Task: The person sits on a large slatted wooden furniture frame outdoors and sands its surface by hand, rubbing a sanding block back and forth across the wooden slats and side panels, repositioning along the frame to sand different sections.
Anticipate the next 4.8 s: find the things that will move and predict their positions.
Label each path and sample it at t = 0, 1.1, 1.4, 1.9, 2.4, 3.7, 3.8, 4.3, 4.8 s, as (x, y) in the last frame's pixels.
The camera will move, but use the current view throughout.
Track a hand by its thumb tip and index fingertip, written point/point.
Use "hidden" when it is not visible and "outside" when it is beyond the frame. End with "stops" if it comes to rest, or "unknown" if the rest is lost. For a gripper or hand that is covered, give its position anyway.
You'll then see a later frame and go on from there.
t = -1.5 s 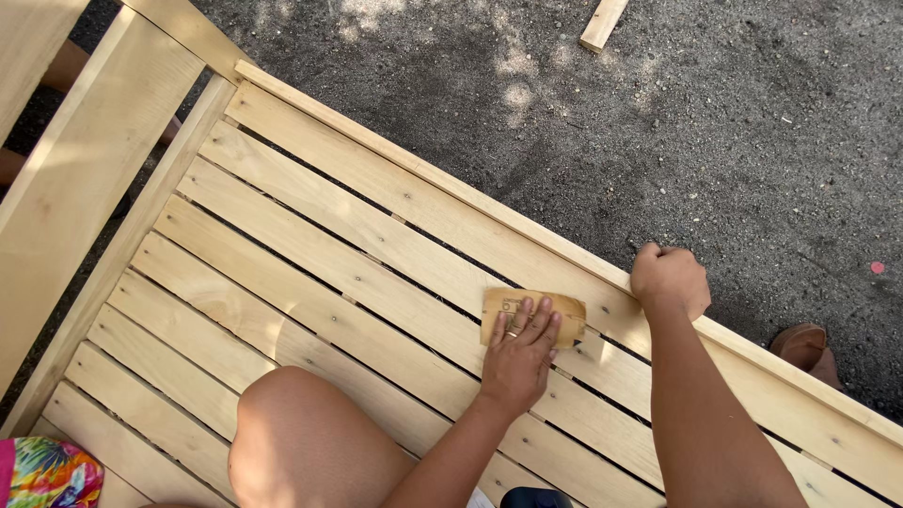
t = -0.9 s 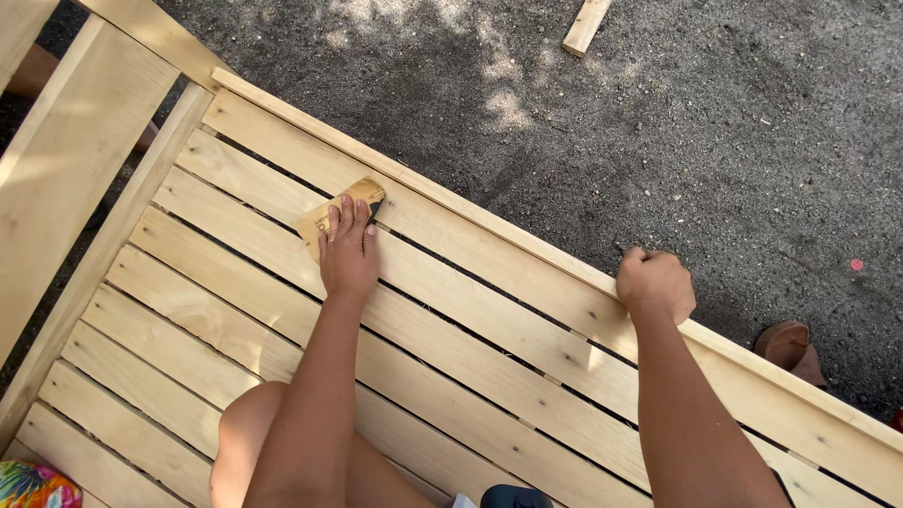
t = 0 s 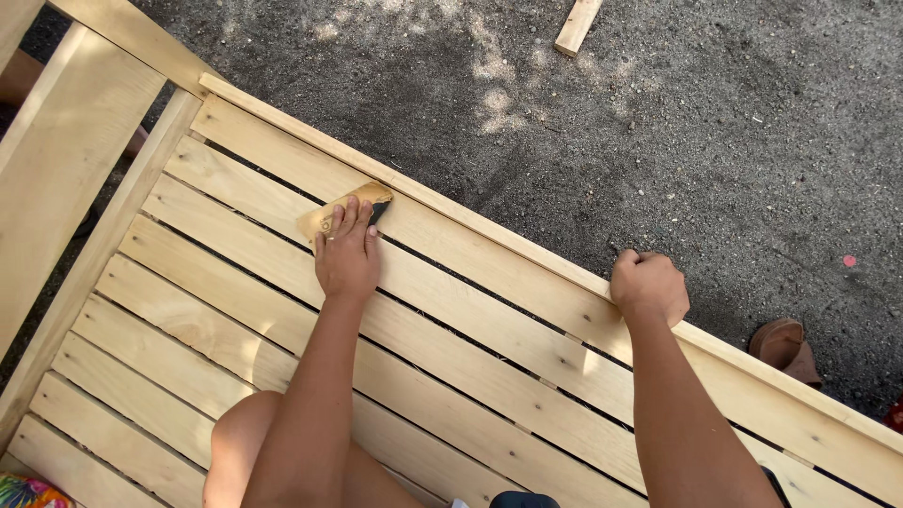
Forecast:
tan and black sandpaper sheet: (346, 216) (489, 317) (588, 378) (369, 255) (568, 348) (374, 241) (396, 250) (586, 383) (380, 260)
left hand: (382, 230)/(378, 204) (505, 352)/(514, 317) (598, 420)/(622, 398) (401, 271)/(394, 241) (572, 390)/(600, 366) (405, 260)/(405, 233) (426, 274)/(426, 245) (597, 434)/(622, 411) (414, 275)/(406, 244)

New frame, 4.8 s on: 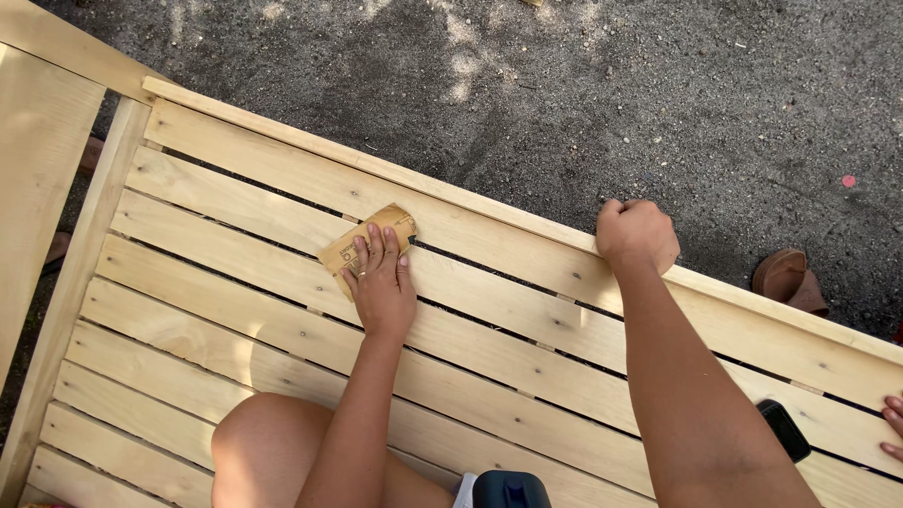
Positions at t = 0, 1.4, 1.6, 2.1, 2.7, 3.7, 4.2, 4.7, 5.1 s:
tan and black sandpaper sheet: (367, 247) (454, 260) (478, 246) (490, 276) (491, 281) (427, 259) (388, 249) (372, 244) (490, 291)
left hand: (403, 257)/(391, 227) (422, 246)/(441, 243) (438, 266)/(390, 257) (479, 327)/(393, 276) (480, 329)/(396, 275) (466, 311)/(379, 270) (463, 316)/(369, 276) stops
right hand: (619, 206)/(616, 222) (484, 287)/(476, 277) (496, 275)/(498, 270) (517, 296)/(510, 290) (527, 298)/(517, 289) (471, 271)/(457, 264) (433, 261)/(418, 256) (424, 263)/(405, 251) (535, 307)/(504, 292)

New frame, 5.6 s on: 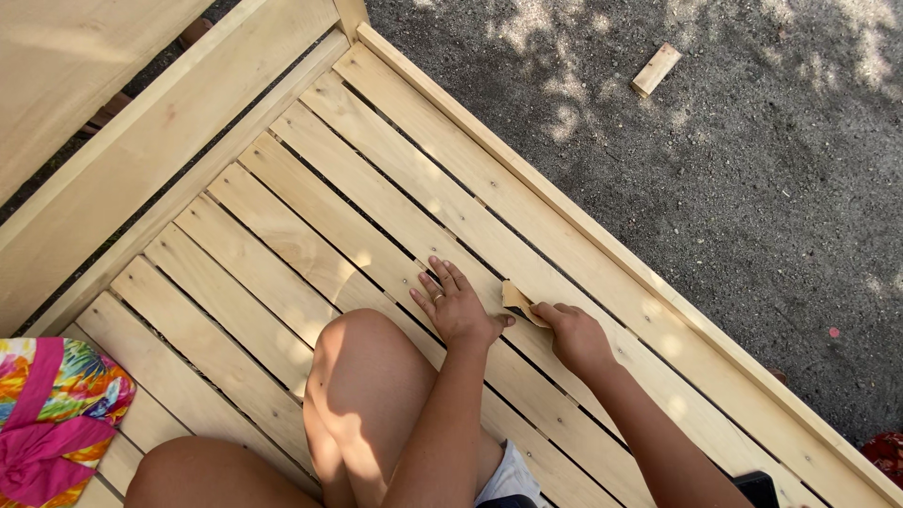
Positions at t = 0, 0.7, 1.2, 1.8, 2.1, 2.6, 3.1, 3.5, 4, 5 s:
tan and black sandpaper sheet: (522, 303) (538, 318) (503, 286) (500, 287) (525, 307) (560, 334) (524, 297) (602, 328) (491, 241) (507, 205)
left hand: (511, 323)/(441, 259) (511, 323)/(442, 260) (509, 323)/(441, 259) (506, 322)/(439, 257) (504, 322)/(438, 256) (508, 320)/(439, 255) (507, 313)/(443, 247) (501, 311)/(442, 254) (500, 317)/(440, 259) (462, 280)/(421, 235)
right hand: (559, 328)/(533, 309) (574, 342)/(546, 319) (542, 311)/(518, 292) (536, 310)/(514, 293) (560, 329)/(536, 312) (591, 354)/(563, 333) (560, 323)/(540, 308) (595, 355)/(609, 315) (496, 261)/(486, 226) (519, 221)/(515, 205)

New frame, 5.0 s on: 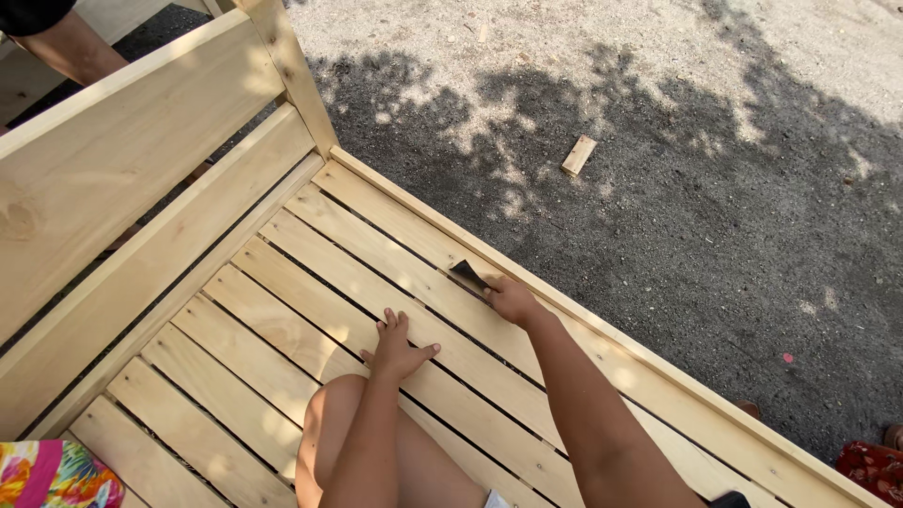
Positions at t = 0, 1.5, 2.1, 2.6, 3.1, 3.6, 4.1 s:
tan and black sandpaper sheet: (470, 277) (548, 360) (332, 271) (539, 392) (332, 214) (501, 296) (301, 232)
left hand: (438, 350)/(397, 313) (579, 390)/(588, 361) (357, 281)/(356, 258) (545, 428)/(567, 409) (349, 225)/(335, 206) (519, 319)/(527, 296) (328, 245)/(320, 218)
right hand: (482, 289)/(477, 276) (584, 307)/(585, 320) (577, 318)/(575, 330) (573, 316)/(572, 328) (577, 317)/(575, 330) (591, 326)/(588, 337) (594, 324)/(592, 337)

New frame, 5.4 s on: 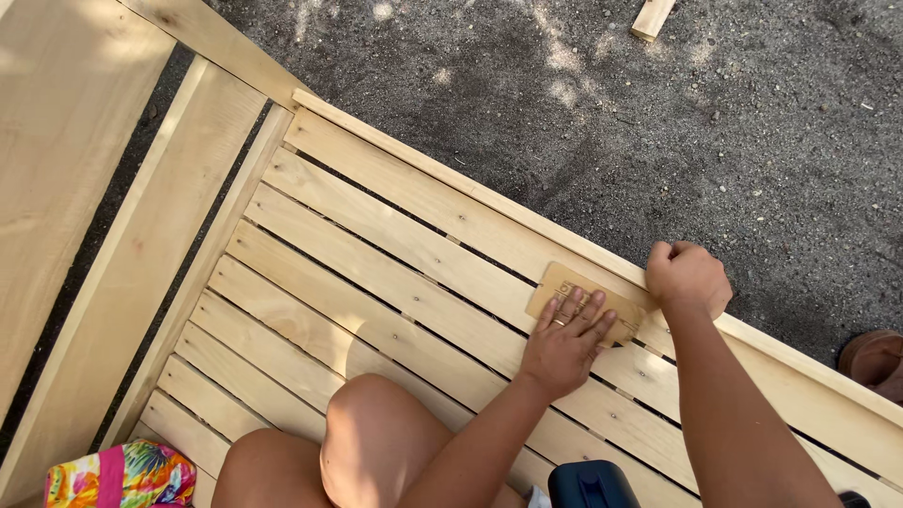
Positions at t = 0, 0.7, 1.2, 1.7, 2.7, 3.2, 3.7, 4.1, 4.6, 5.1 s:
tan and black sandpaper sheet: (584, 303) (358, 204) (528, 260) (474, 233) (409, 212) (608, 306) (399, 213) (587, 287) (383, 205) (494, 247)
left hand: (597, 348)/(611, 313) (393, 214)/(388, 185) (550, 292)/(559, 260) (492, 256)/(503, 227) (432, 226)/(432, 194) (628, 349)/(645, 320) (423, 224)/(419, 195) (607, 324)/(617, 295) (411, 210)/(402, 184) (519, 266)/(518, 237)
right hand: (667, 251)/(665, 261) (662, 252)/(658, 265) (659, 249)/(653, 263) (656, 247)/(651, 260) (658, 250)/(652, 263) (662, 249)/(659, 257) (666, 249)/(661, 258) (666, 249)/(664, 253) (668, 250)/(664, 254) (634, 230)/(636, 230)

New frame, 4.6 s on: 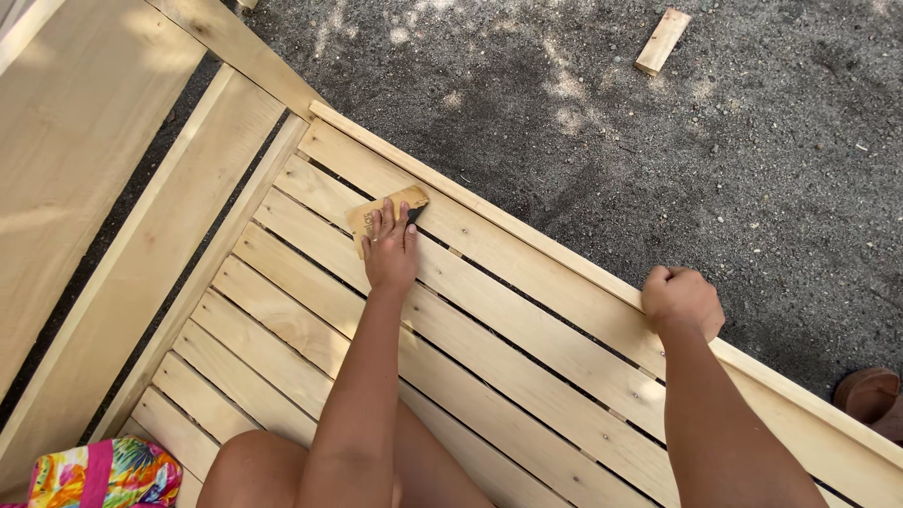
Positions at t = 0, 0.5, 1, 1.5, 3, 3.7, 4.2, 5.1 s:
tan and black sandpaper sheet: (388, 216) (495, 264) (358, 177) (433, 209) (362, 178) (410, 203) (442, 213) (397, 205)
left hand: (415, 223)/(408, 197) (518, 283)/(519, 255) (382, 186)/(374, 163) (456, 221)/(450, 197) (389, 181)/(380, 161) (425, 217)/(421, 189) (458, 230)/(459, 208) (424, 206)/(408, 180)
right hand: (665, 275)/(662, 279) (632, 254)/(635, 255) (529, 183)/(543, 190) unknown

